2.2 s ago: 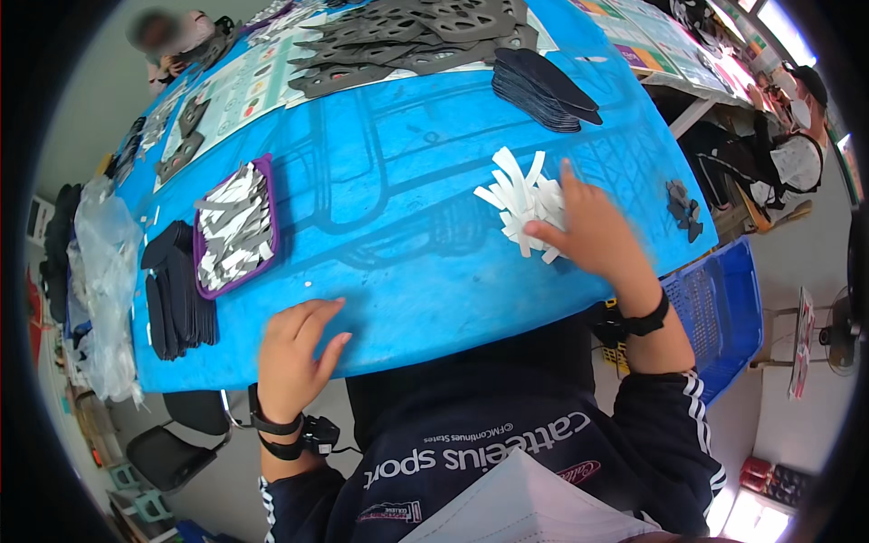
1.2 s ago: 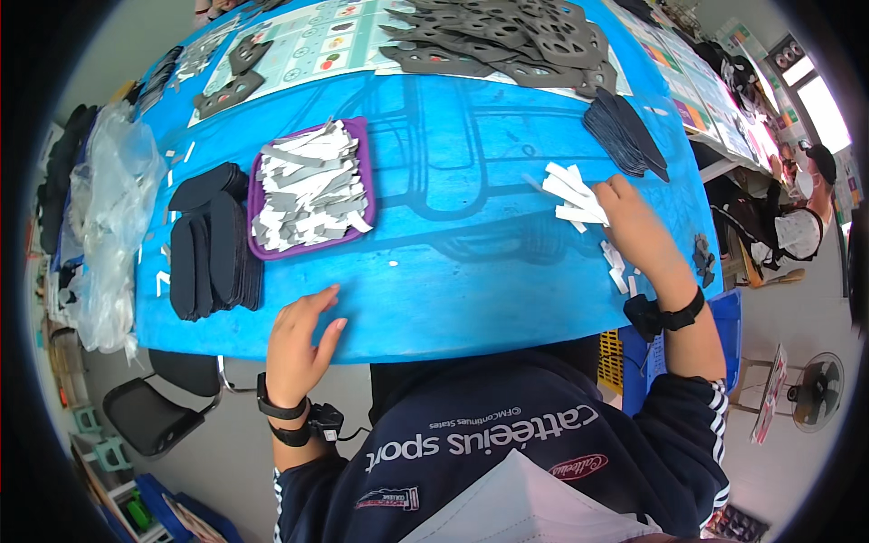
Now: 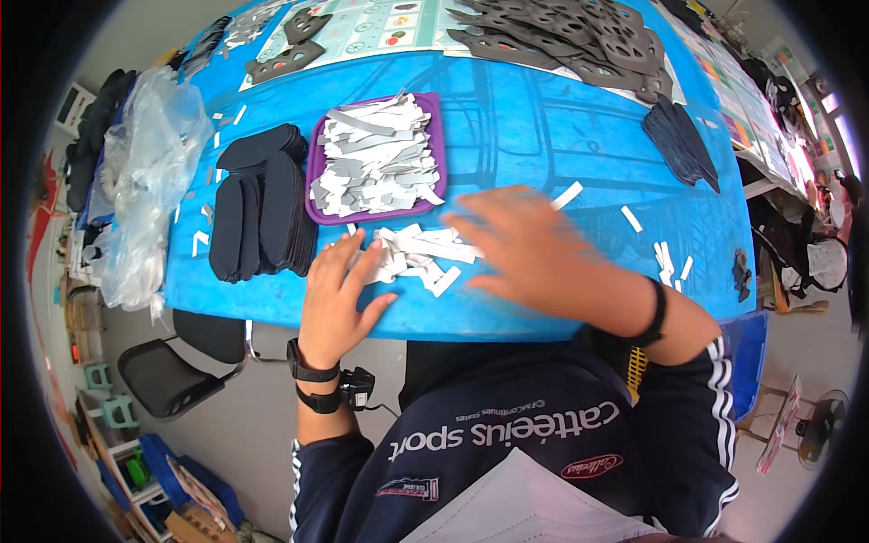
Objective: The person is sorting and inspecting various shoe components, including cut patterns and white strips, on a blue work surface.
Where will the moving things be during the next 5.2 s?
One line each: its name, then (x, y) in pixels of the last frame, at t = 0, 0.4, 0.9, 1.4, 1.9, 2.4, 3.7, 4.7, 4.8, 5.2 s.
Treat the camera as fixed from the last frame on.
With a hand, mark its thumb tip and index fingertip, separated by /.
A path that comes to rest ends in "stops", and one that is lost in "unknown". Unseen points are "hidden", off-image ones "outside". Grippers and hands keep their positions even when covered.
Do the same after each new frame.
pile of white strips: (414, 255) (427, 255) (425, 251) (378, 246) (378, 246) (406, 245) (395, 247) (425, 249) (426, 249) (437, 255)
long curved white strip: (568, 195) (568, 195) (568, 195) (561, 199) (479, 223) hidden hidden hidden hidden hidden
short white strip: (631, 219) (631, 219) (631, 219) (631, 219) (631, 219) (631, 219) (436, 231) hidden hidden hidden
small bunch of white strips: (664, 262) (660, 259) (656, 257) (661, 243) (537, 217) hidden hidden hidden hidden hidden
left hand: (380, 292)/(373, 241) (395, 274)/(424, 250) (386, 275)/(403, 232) (533, 228)/(533, 195) (433, 243)/(433, 230) (371, 277)/(369, 244) (372, 280)/(332, 241) (413, 260)/(382, 225) (414, 259)/(385, 224) (415, 253)/(384, 220)
right hand: (480, 284)/(455, 221) (630, 284)/(651, 214) (651, 272)/(666, 252) (672, 265)/(673, 246) (561, 234)/(549, 213) (447, 251)/(432, 209) (461, 254)/(455, 244) (463, 307)/(458, 222) stops

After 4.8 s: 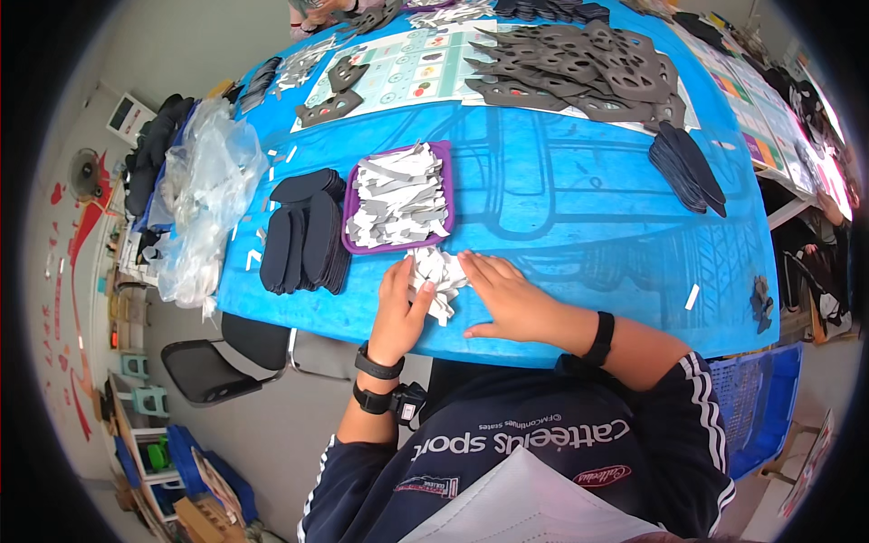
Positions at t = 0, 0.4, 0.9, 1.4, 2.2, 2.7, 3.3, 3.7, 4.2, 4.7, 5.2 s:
pile of white strips: (437, 278) (447, 284) stops
purple tray of strips: (398, 197) (398, 197) (398, 197) (398, 197) (396, 198) (428, 192) (437, 189) (439, 191) stops
stack of dark oval fabric pieces: (686, 170) (686, 170) (686, 170) (686, 170) (686, 170) (686, 170) (686, 170) (686, 170) (684, 170) (643, 228) (612, 278)
left hand: (429, 287)/(407, 256) (431, 282)/(407, 253) (434, 277)/(419, 250) (409, 264)/(411, 252) (362, 252)/(337, 242) (386, 239)/(362, 229) (396, 242)/(372, 227) (390, 242)/(368, 228) (339, 272)/(317, 252) (369, 276)/(347, 244) (609, 320)/(582, 253)
right hand: (470, 332)/(466, 256) (472, 331)/(471, 254) (591, 254)/(688, 239) unknown

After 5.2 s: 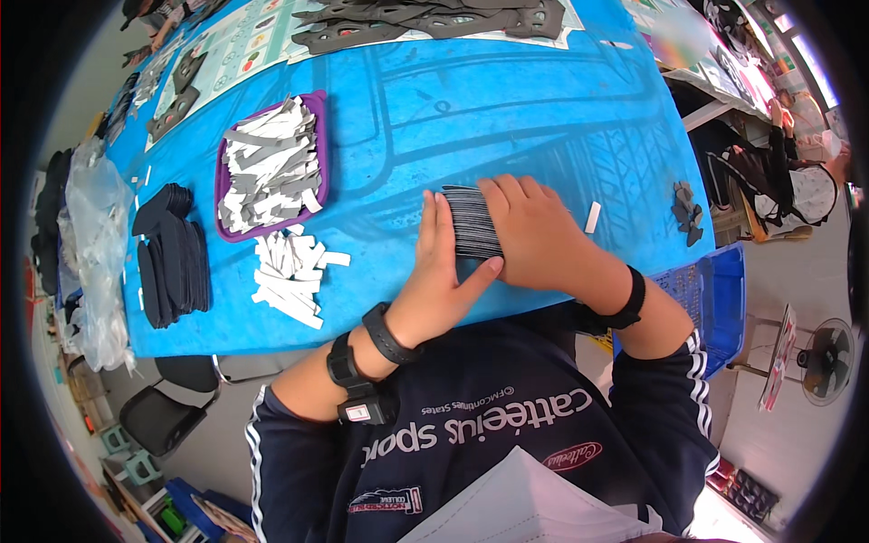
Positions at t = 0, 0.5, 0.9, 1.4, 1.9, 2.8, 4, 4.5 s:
stack of dark oval fabric pieces: (471, 221) (506, 228) (514, 228) (508, 223) (194, 320) (442, 308) (487, 244) (490, 234)
left hand: (488, 267)/(438, 195) (464, 258)/(474, 185) (477, 264)/(483, 186) (467, 263)/(466, 181) (235, 360)/(193, 304) (416, 333)/(375, 253) (453, 235)/(451, 209) (504, 351)/(530, 345)
right hand: (494, 256)/(488, 185) (517, 267)/(533, 184) (545, 224)/(560, 183) (583, 221)/(598, 216) (550, 222)/(549, 208) (482, 364)/(492, 260) (504, 241)/(527, 209) (512, 227)/(523, 201)

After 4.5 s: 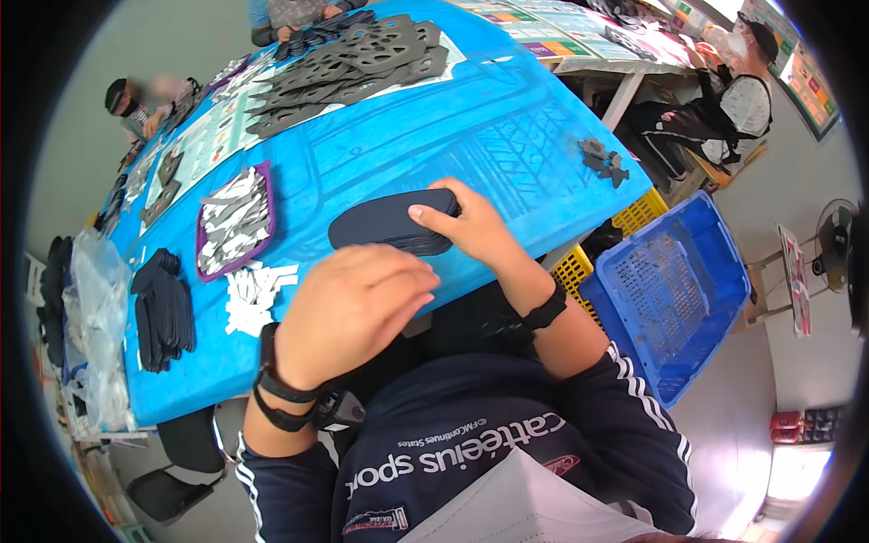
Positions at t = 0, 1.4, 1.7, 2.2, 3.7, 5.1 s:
pile of white strips: (255, 295) (255, 295) (255, 295) (255, 295) (249, 288) (273, 282)
stack of dark oval fabric pieces: (394, 223) (351, 264) (193, 299) (190, 363) (204, 359) (213, 342)
left hand: (415, 304)/(430, 283) (337, 321)/(301, 231) (164, 321)/(151, 283) (172, 374)/(164, 357) (180, 367)/(176, 355) (193, 345)/(187, 340)
right hand: (413, 213)/(428, 199) (384, 302)/(369, 208) (202, 301)/(220, 269) (232, 367)/(210, 293) (274, 323)/(259, 321) (278, 210)/(295, 188)

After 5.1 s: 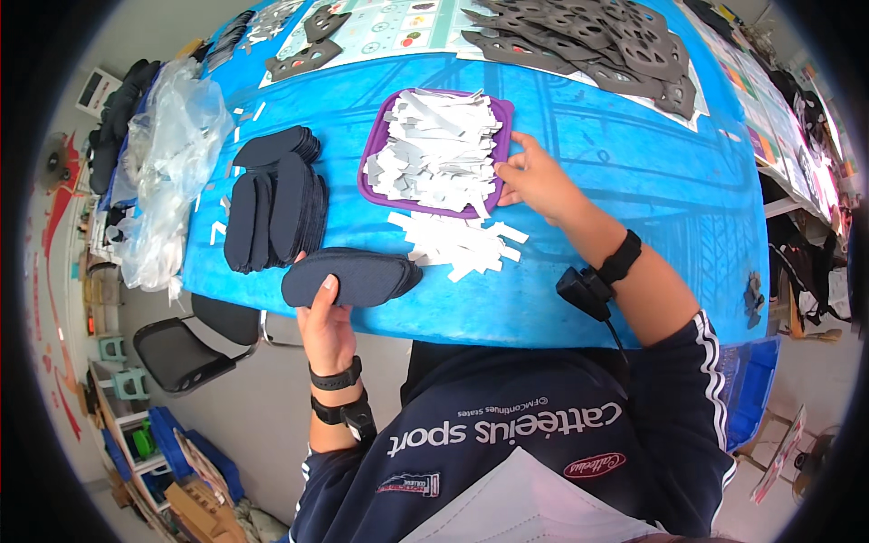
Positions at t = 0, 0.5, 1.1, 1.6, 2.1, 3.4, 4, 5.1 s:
pile of white strips: (459, 242) (459, 242) (431, 237) (417, 250) (350, 123) (345, 170) stops
stack of dark oval fabric pieces: (349, 277) (322, 296) (323, 314) (300, 330) (289, 327) hidden (300, 328) hidden
small bunch of white strips: hidden hidden hidden hidden (426, 236) (431, 238) (346, 140) hidden
left hand: (326, 280)/(305, 254) (289, 305)/(277, 273) (289, 327)/(277, 283) (272, 342)/(262, 305) (260, 339)/(254, 303) unknown
right hand: (493, 164)/(510, 140) (491, 264)/(515, 219) (443, 269)/(444, 223) (452, 263)/(425, 246) (351, 133)/(363, 118) (441, 262)/(448, 210) (352, 169)/(356, 142) (480, 237)/(474, 221)

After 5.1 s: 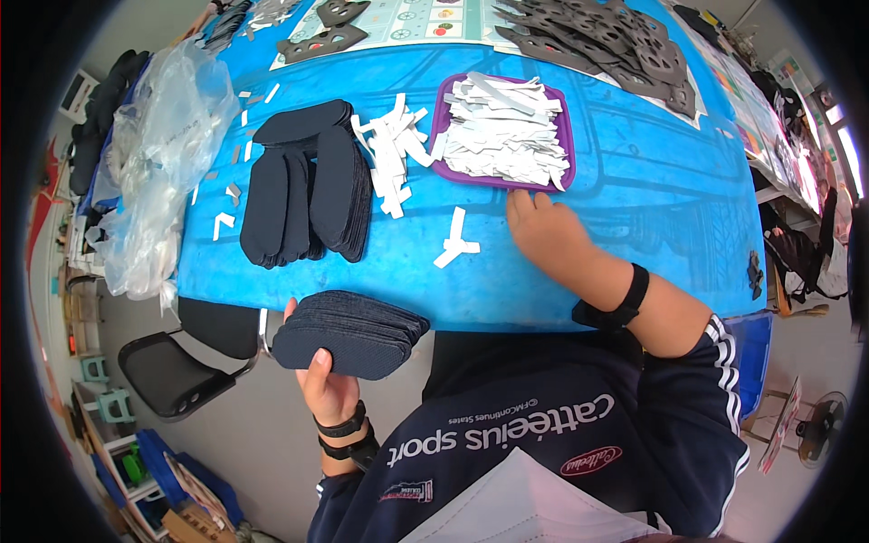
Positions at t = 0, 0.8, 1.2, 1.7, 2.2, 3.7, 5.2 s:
stack of dark oval fabric pieces: hidden (345, 342) (347, 340) (354, 342) (360, 344) (426, 221) (519, 229)
right hand: (528, 222)/(522, 205) (428, 202)/(408, 169) (473, 262)/(454, 245) (455, 235)/(452, 226) (492, 209)/(486, 181) (500, 265)/(494, 199) (689, 258)/(682, 261)

